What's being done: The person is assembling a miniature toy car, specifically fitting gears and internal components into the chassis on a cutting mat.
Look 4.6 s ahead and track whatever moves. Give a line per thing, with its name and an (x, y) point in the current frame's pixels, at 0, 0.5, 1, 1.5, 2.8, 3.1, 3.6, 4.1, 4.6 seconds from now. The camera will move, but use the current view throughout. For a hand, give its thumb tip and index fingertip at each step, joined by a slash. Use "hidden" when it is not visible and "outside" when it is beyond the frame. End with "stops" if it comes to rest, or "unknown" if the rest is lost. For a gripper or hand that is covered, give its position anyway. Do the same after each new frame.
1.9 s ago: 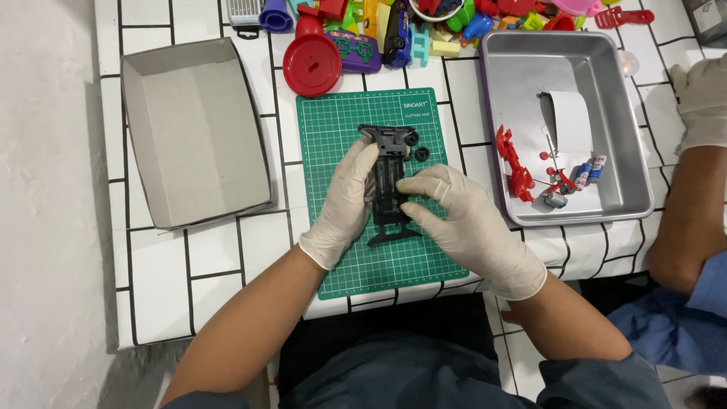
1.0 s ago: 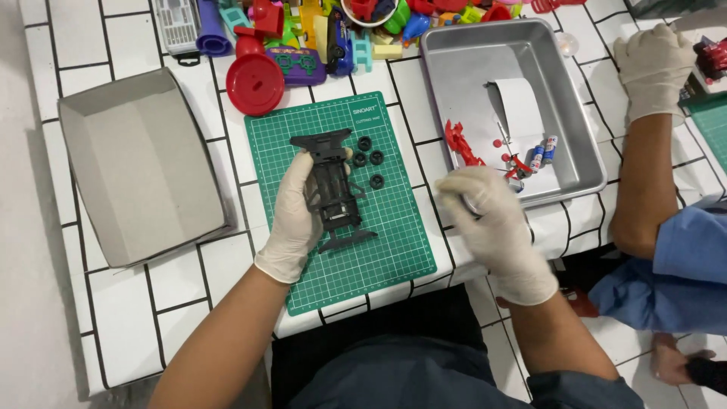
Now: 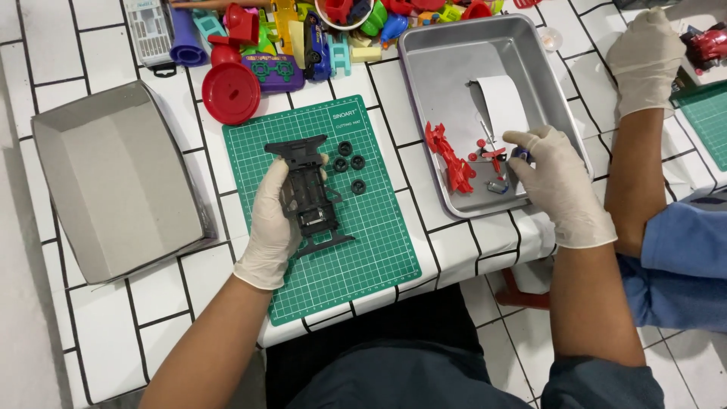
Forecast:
small metal contact piece: hidden hidden (464, 152) (352, 216) hidden hidden hidden hidden hidden
left hand: (287, 159)/(314, 152) (295, 158)/(319, 144) (294, 161)/(312, 148) (297, 170)/(313, 159) stops
right hand: (515, 161)/(506, 136) (495, 140)/(498, 137) (471, 155)/(469, 146) (354, 223)/(356, 217) (314, 223)/(313, 217) (321, 220)/(312, 206) (320, 224)/(315, 212) (319, 223)/(316, 212) (316, 218)/(315, 208)

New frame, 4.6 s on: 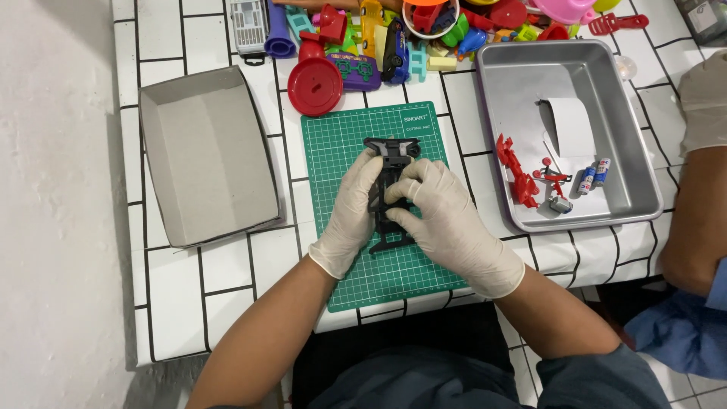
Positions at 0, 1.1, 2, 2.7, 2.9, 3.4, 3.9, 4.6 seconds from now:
black toy car chassis: (389, 192) (384, 191) (389, 190) (391, 175) (397, 160) (400, 132) (400, 125) (420, 177)
left hand: (383, 162)/(403, 152) (378, 157)/(402, 152) (376, 154)/(396, 152) (368, 151)/(392, 145) (370, 146)/(399, 141) (365, 140)/(391, 131) (359, 141)/(384, 132) (360, 166)/(372, 171)
right hand: (390, 211)/(392, 202) (389, 209)/(394, 206) (392, 208)/(384, 187) (380, 229)/(381, 208) (379, 228)/(379, 204) (380, 226)/(381, 201) (405, 211)/(408, 179) (464, 235)/(460, 217)

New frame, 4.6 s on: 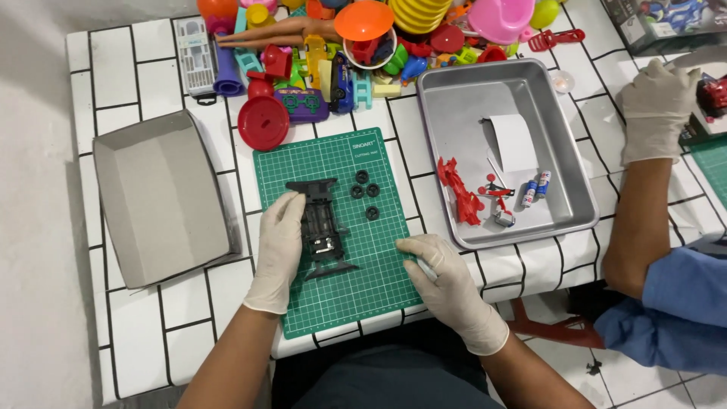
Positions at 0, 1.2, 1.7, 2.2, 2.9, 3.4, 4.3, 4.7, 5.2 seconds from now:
black toy wheel: (357, 192) (357, 193) (357, 200) (363, 223) (361, 232) (364, 237) (343, 170) hidden hidden
thin metal axle: (494, 169) hidden hidden (384, 239) (377, 237) (376, 241) hidden hidden hidden
left hand: (302, 201)/(314, 203) (355, 198)/(346, 184) (377, 209)/(371, 189) (358, 230)/(360, 209) (361, 244)/(354, 231) (366, 247)/(357, 237) (345, 172)/(350, 169) (358, 179)/(364, 170) (366, 179)/(370, 164)
right hand: (401, 261)/(396, 244) (507, 166)/(507, 163) (438, 224)/(423, 199) (402, 248)/(387, 243) (388, 244)/(378, 236) (384, 246)/(374, 241) (512, 196)/(510, 188) (488, 199)/(494, 198) (488, 194)/(491, 189)

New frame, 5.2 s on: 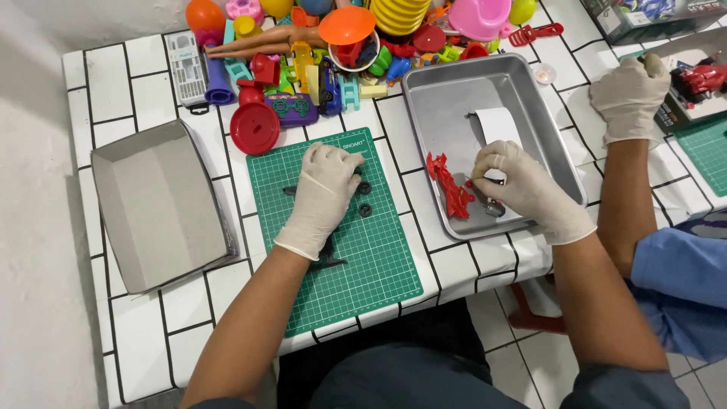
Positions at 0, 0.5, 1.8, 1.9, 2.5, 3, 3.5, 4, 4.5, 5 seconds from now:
black toy car chassis: (320, 235) (320, 235) (320, 235) (320, 235) (320, 235) (320, 235) (312, 227) stops
black toy wheel: (354, 184) (354, 198) (354, 232) (356, 233) (334, 201) (375, 206) (376, 229) (340, 238) stops
thin metal axle: hidden hidden (367, 236) (369, 237) hidden hidden (372, 256) (355, 254) stops
small silver and blue motor: (494, 208) (494, 208) (494, 208) (494, 208) (494, 208) (494, 208) (494, 208) (497, 206) (499, 205) (444, 240)
red toy car body shell: (450, 186) (450, 186) (450, 186) (450, 186) (450, 186) (450, 186) (450, 186) (462, 185) (465, 181) (454, 188)
left hand: (356, 177)/(359, 163) (350, 198)/(355, 183) (353, 240)/(351, 232) (357, 241)/(354, 231) (342, 208)/(330, 177) (300, 213)/(317, 189) (295, 214)/(323, 195) (289, 236)/(286, 214) (330, 255)/(331, 237) (404, 260)/(402, 228)
right hand: (475, 186)/(478, 180) (411, 216)/(401, 196) (377, 240)/(368, 239) (376, 242)/(366, 237) (364, 224)/(359, 183) (371, 216)/(375, 200) (361, 234)/(359, 226) (494, 206)/(496, 195) (502, 208)/(501, 201) (445, 248)/(438, 227)

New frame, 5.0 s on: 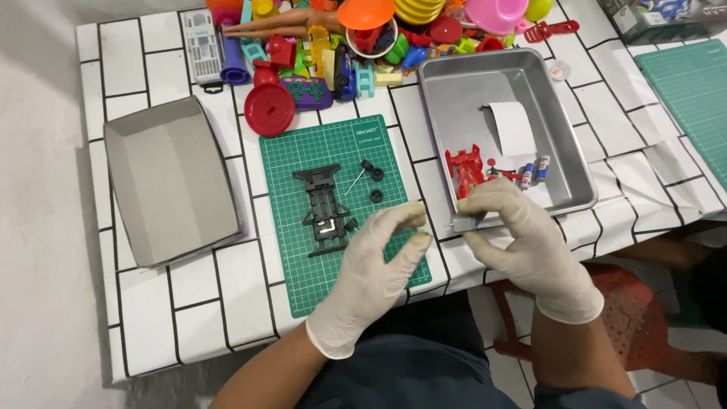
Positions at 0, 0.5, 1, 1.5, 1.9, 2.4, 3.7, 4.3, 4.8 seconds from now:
small silver and blue motor: (465, 224) (394, 230) (335, 220) (316, 228) (314, 228) (315, 229) (321, 228) stops
left hand: (427, 240)/(422, 211) (386, 228)/(398, 216) (320, 253)/(294, 213) (326, 246)/(306, 212) stops
right hand: (464, 232)/(460, 210) (389, 249)/(392, 211) (341, 228)/(331, 204) (326, 230)/(320, 219) (323, 230)/(319, 218) (323, 232)/(321, 220) (330, 234)/(330, 226) (331, 234)/(328, 228) (348, 219)/(334, 211)

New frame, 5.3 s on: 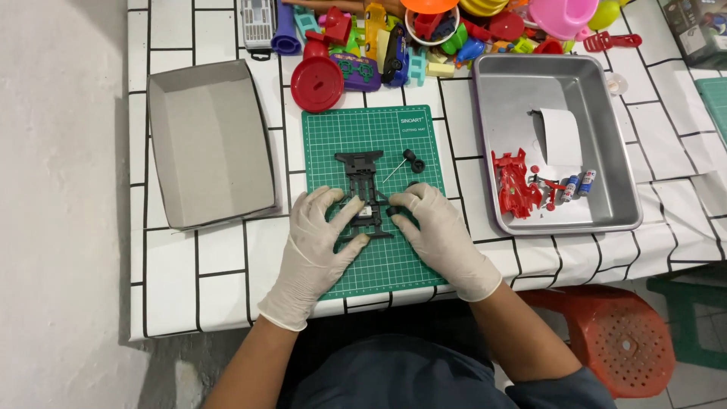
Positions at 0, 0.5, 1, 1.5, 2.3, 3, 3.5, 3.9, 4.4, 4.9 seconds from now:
black toy car chassis: (362, 194) (372, 197) (372, 197) (372, 197) (358, 203) (372, 209) (389, 206) (382, 204) (381, 199) (369, 200)
black toy wheel: (393, 210) (413, 212) (417, 209) (421, 206) (457, 238) (428, 231) stops
thin metal axle: (405, 232) (410, 231) (413, 229) (415, 226) (418, 220) (421, 214) stops
small silver and blue motor: (365, 211) (365, 211) (365, 212) (365, 212) (363, 216) (379, 217) (388, 218) (386, 217) (385, 216) (374, 215)
left hand: (371, 236)/(363, 201) (371, 212)/(376, 194) (535, 207)/(524, 201) (439, 141)/(458, 144) (329, 199)/(349, 168) (348, 217)/(339, 174) (358, 213)/(367, 172) (373, 226)/(362, 198) (377, 231)/(364, 200) (376, 246)/(364, 205)
right hand: (396, 217)/(391, 202) (410, 220)/(412, 210) (408, 217)/(412, 202) (417, 213)/(422, 201) (454, 248)/(466, 229) (426, 244)/(433, 217) (547, 193)/(548, 180) (555, 191)/(550, 183) (551, 190)/(546, 188) (416, 211)/(409, 202)

